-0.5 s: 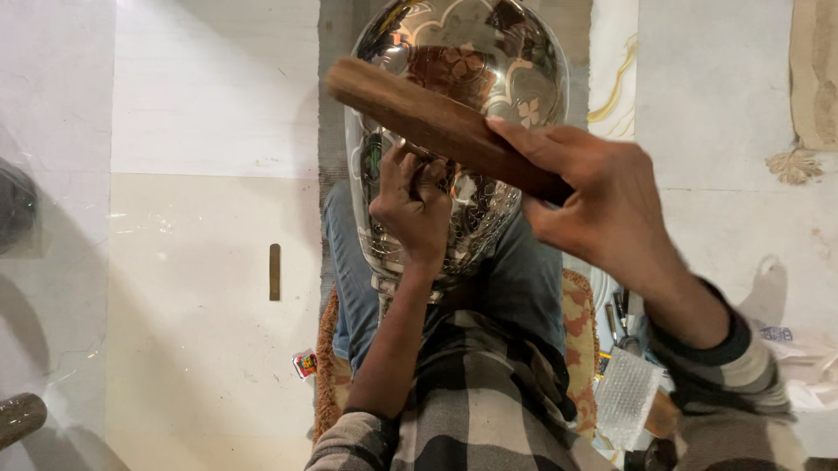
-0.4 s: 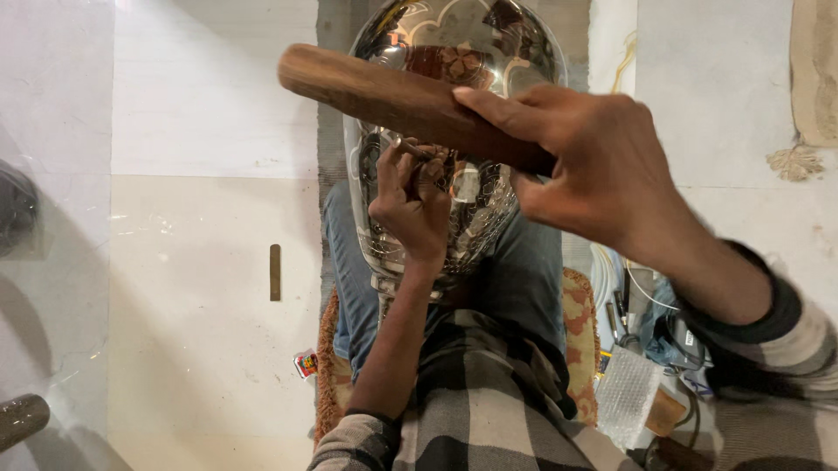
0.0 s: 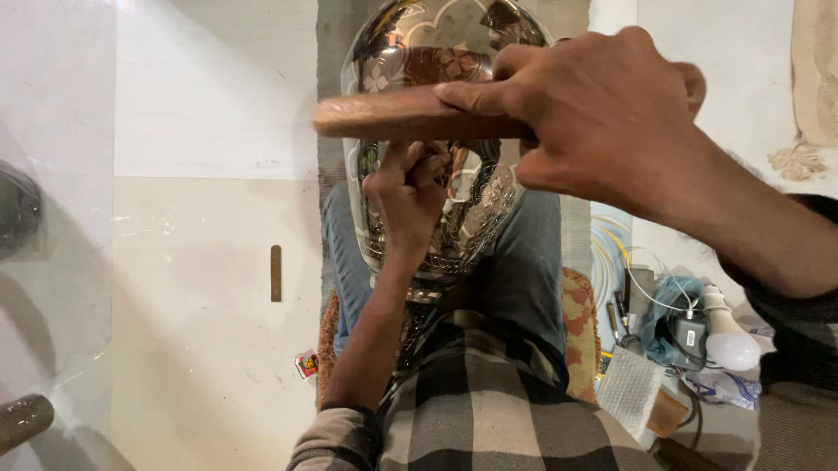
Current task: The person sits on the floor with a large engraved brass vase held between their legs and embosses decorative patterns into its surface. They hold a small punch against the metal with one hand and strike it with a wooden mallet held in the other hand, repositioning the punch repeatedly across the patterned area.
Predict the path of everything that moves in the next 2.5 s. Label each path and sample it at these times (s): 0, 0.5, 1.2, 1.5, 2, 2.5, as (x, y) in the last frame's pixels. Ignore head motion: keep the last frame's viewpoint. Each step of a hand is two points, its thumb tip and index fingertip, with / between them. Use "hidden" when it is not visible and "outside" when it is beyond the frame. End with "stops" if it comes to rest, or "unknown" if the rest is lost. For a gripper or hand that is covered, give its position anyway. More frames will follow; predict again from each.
wooden mallet: (478, 110) (579, 112) (554, 204) (535, 240) (555, 250) (537, 233)
small metal punch: (418, 164) (465, 133) (491, 166) (490, 185) (490, 177) (486, 171)
left hand: (421, 150)/(423, 121) (449, 152)/(476, 126) (456, 167)/(493, 164) (461, 173)/(500, 174) (468, 165)/(509, 171) (454, 167)/(497, 164)
right hand: (524, 133)/(440, 76) (584, 206)/(588, 130) (549, 260)/(581, 209) (527, 291)/(564, 257) (516, 290)/(552, 262) (536, 290)/(566, 247)

